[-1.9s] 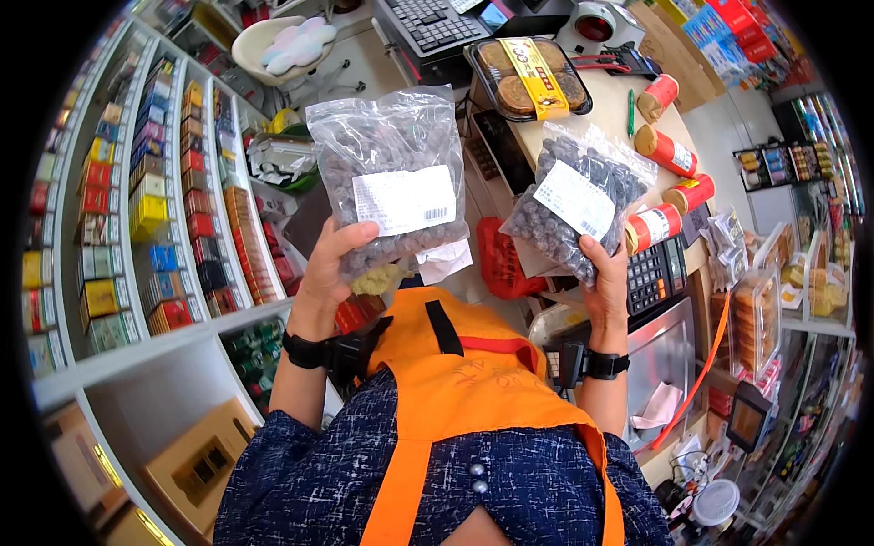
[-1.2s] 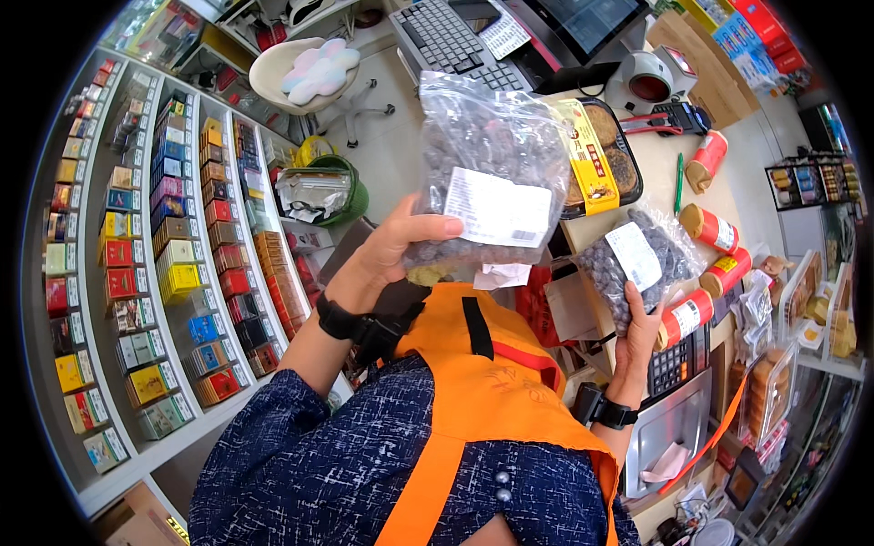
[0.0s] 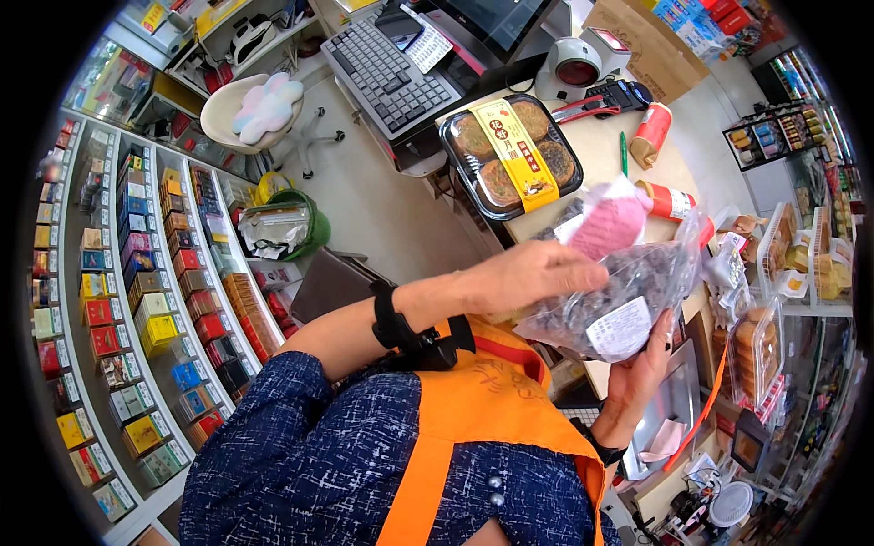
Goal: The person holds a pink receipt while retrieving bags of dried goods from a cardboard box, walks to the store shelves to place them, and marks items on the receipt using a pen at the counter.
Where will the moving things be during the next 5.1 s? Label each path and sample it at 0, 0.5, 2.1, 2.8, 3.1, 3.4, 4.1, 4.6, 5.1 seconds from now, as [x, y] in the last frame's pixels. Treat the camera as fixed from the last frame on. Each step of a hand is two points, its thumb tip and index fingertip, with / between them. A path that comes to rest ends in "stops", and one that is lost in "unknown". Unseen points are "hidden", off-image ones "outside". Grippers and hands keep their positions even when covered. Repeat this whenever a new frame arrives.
large clear bag of purplish dried fruit: [621, 298] [600, 259] [605, 277] stops
pink and white receipt: [605, 225] [496, 182] [569, 229] [570, 228] [569, 230] [571, 230] [570, 233] [547, 232] [472, 206]
black pen: [668, 344] [610, 324] [601, 310] [603, 297] [611, 290] [614, 292] [611, 294] [593, 291] [666, 323]
yellow-green cloth: hidden [422, 256] [468, 293] [470, 290] [472, 287] [472, 285] [479, 282] [474, 285] [421, 264]
left hand: [602, 278]/[590, 279] [480, 214]/[511, 175] [538, 237]/[557, 201] [542, 238]/[559, 207] [540, 238]/[559, 212] [535, 231]/[557, 228] [540, 225]/[560, 225] [549, 238]/[558, 221] [481, 206]/[483, 188]
right hand: [671, 315]/[655, 291] [639, 266]/[629, 265] [591, 257]/[585, 253] [581, 252]/[581, 241] [580, 256]/[589, 233] [584, 258]/[598, 231] [579, 260]/[594, 232] [558, 258]/[570, 232] [728, 342]/[682, 296]

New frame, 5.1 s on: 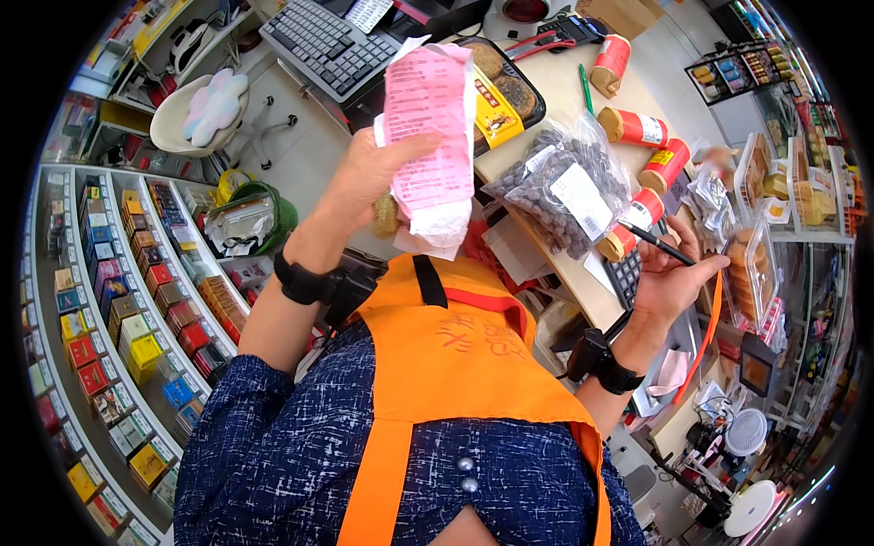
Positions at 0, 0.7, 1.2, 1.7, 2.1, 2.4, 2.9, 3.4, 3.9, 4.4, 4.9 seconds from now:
large clear bag of purplish dried fruit: [567, 186] [567, 186] [568, 175] [576, 175] stops
pink and white receipt: [430, 143] [480, 172] [501, 166] [515, 173] [516, 173] [517, 173] [522, 269] [548, 289] stops
black pen: [657, 243] [618, 257] [589, 224] [593, 220] [593, 221] [594, 222] [645, 267] [629, 261] [630, 255] [631, 255] [634, 270]
yellow-green cloth: [385, 214] [418, 218] [439, 220] [450, 227] [452, 228] [450, 231] [449, 194] [464, 200] [478, 206] stops
left hand: [439, 141]/[440, 125] [479, 192]/[481, 177] [508, 173]/[511, 161] [521, 187]/[524, 166] [521, 198]/[526, 169] [521, 200]/[527, 171] [523, 249]/[523, 237] [531, 244]/[526, 242] stops
right hand: [725, 256]/[669, 213] [630, 211]/[628, 198] [588, 190]/[600, 177] [591, 186]/[601, 171] [592, 187]/[600, 173] [595, 188]/[603, 174] [645, 204]/[642, 204] [604, 219]/[600, 221] [604, 220]/[599, 222] [604, 219]/[599, 221] [625, 223]/[614, 223]

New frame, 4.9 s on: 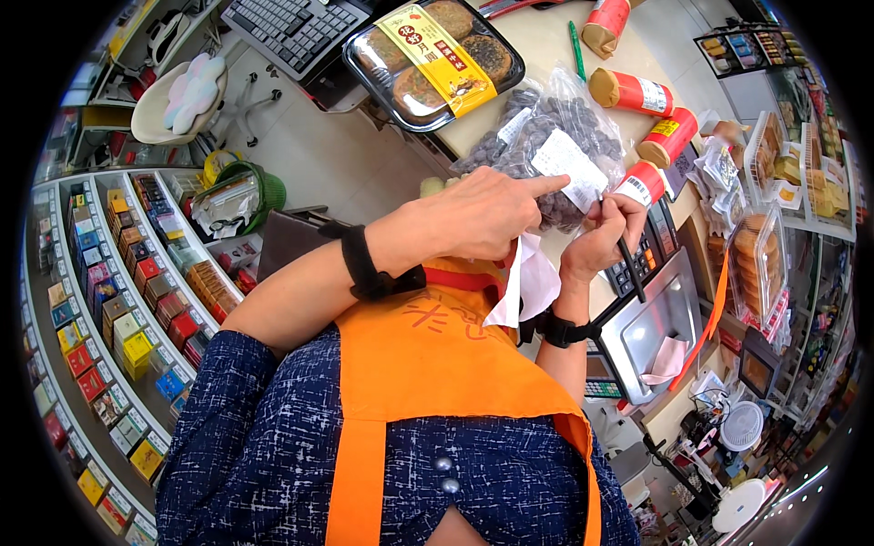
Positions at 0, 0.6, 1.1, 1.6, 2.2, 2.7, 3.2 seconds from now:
large clear bag of purplish dried fruit: [565, 147] [573, 148] [416, 174] [389, 167] [368, 165] [371, 162] [337, 132]
small clear bag of dark dried berries: [508, 126] [508, 126] [508, 126] [508, 126] [508, 126] [508, 126] [546, 151]
pink and white receipt: [524, 281] [493, 173] [337, 200] [319, 216] [303, 220] [304, 215] [296, 198]
black pen: [627, 259] [616, 222] [528, 249] [591, 192] [588, 182] [594, 186] hidden
yellow-green cloth: [433, 187] [431, 196] [373, 222] [319, 250] [304, 254] [303, 249] [296, 233]
left hand: [505, 231]/[501, 225] [503, 163]/[511, 156] [336, 167]/[363, 211] [306, 184]/[337, 215] [291, 199]/[321, 216] [289, 195]/[322, 211] [294, 186]/[300, 187]
right hand: [618, 204]/[605, 203] [606, 171]/[616, 173] [500, 184]/[496, 179] [580, 148]/[554, 161] [572, 145]/[551, 163] [580, 149]/[559, 162] [580, 154]/[611, 146]

